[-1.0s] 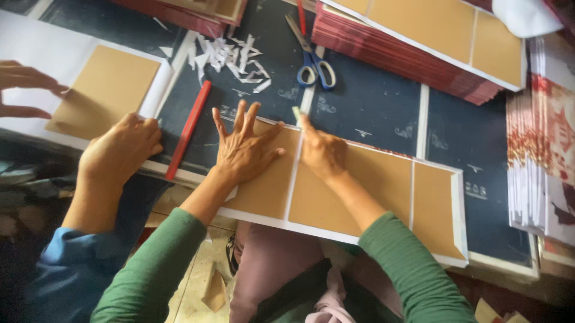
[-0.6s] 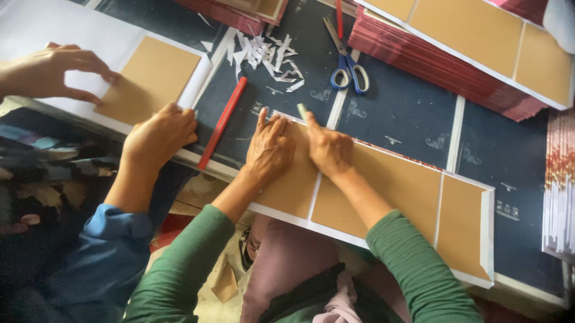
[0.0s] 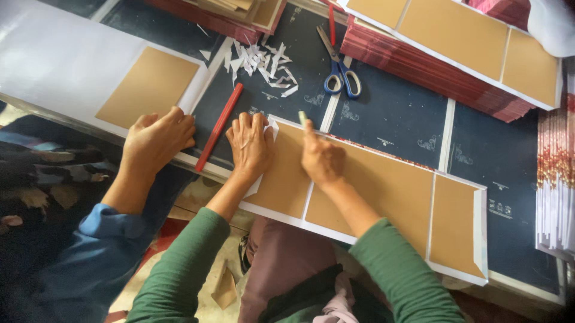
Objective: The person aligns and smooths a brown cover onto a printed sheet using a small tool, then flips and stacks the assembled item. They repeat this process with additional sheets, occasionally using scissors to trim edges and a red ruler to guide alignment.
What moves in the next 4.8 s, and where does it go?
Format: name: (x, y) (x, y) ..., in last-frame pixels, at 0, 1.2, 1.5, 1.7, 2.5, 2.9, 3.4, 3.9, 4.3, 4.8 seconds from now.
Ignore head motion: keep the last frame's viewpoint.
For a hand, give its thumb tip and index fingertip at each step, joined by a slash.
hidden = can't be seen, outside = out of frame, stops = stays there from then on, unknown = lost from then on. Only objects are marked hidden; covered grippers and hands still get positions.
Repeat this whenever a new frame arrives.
brown cardboard cover with folded paper edges: (364, 197) (394, 160) (432, 182) (377, 177) (360, 186) (382, 183) (381, 180) stops
small pale green folding tool: (303, 118) (521, 215) (522, 211) (521, 228) (484, 209) (489, 213) (492, 212) (496, 213) (496, 210) (499, 214)
blue-handled scissors: (337, 66) (337, 66) (337, 66) (337, 66) (337, 66) (337, 66) (328, 57) (320, 54) stops
left hand: (271, 130)/(263, 127) (408, 136)/(422, 118) (447, 151)/(453, 151) (382, 161)/(402, 124) (462, 224)/(452, 187) (424, 226)/(414, 188) (368, 115)/(353, 88) (484, 36)/(491, 38) (487, 237)/(470, 195) (474, 202)/(469, 195)
right hand: (307, 144)/(306, 120) (518, 230)/(533, 215) (518, 229)/(526, 219) (526, 247)/(530, 239) (491, 227)/(491, 215) (498, 228)/(501, 212) (503, 229)/(505, 212) (505, 231)/(504, 215) (499, 228)/(501, 210) (504, 223)/(505, 215)

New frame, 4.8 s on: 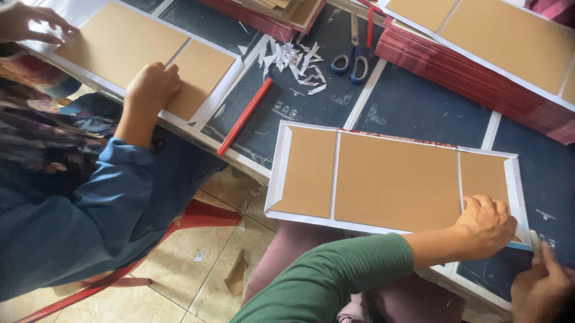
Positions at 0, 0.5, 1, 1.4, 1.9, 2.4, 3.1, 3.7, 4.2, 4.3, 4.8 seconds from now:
brown cardboard cover with folded paper edges: (396, 184) (386, 186) (384, 185) (382, 181) (381, 182) (389, 180) (404, 173) stops
small pale green folding tool: (535, 243) (536, 246) (524, 234) (464, 230) (436, 234) (467, 231) (423, 226) (445, 231) (411, 224) (403, 217) (410, 222)
left hand: (505, 225)/(501, 217) (508, 254)/(498, 204) (494, 242)/(487, 205) (456, 238)/(451, 200) (423, 231)/(419, 201) (405, 237)/(411, 202) (413, 228)/(425, 195) (392, 220)/(399, 187) (387, 217)/(391, 187) (375, 218)/(381, 186) (367, 214)/(368, 183)
right hand: (541, 254)/(543, 245) (546, 272)/(552, 250) (531, 250)/(536, 237) (481, 257)/(479, 241) (456, 256)/(448, 237) (471, 253)/(474, 234) (432, 241)/(435, 240) (438, 247)/(446, 230) (413, 238)/(416, 223) (410, 235)/(410, 227) (409, 237)/(413, 218)

